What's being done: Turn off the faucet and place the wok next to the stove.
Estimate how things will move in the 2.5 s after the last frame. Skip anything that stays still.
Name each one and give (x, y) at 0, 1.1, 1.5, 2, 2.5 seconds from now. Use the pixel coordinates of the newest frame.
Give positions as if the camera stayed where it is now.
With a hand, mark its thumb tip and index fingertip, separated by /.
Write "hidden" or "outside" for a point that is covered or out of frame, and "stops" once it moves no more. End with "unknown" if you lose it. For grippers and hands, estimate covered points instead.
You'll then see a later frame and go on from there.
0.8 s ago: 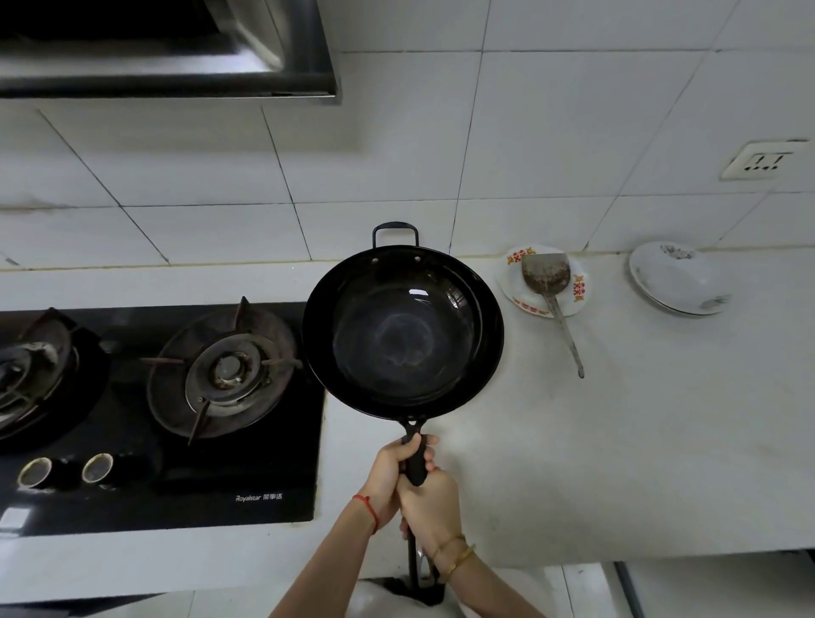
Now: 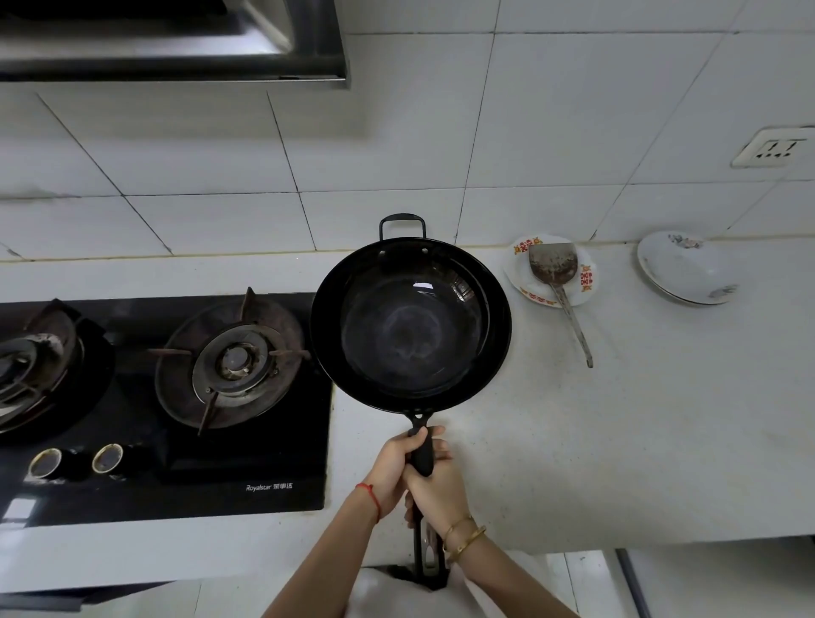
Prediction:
left hand: (426, 432)/(444, 433) (416, 450)/(415, 440) stops
right hand: (410, 453)/(400, 475) (420, 467)/(425, 474) stops

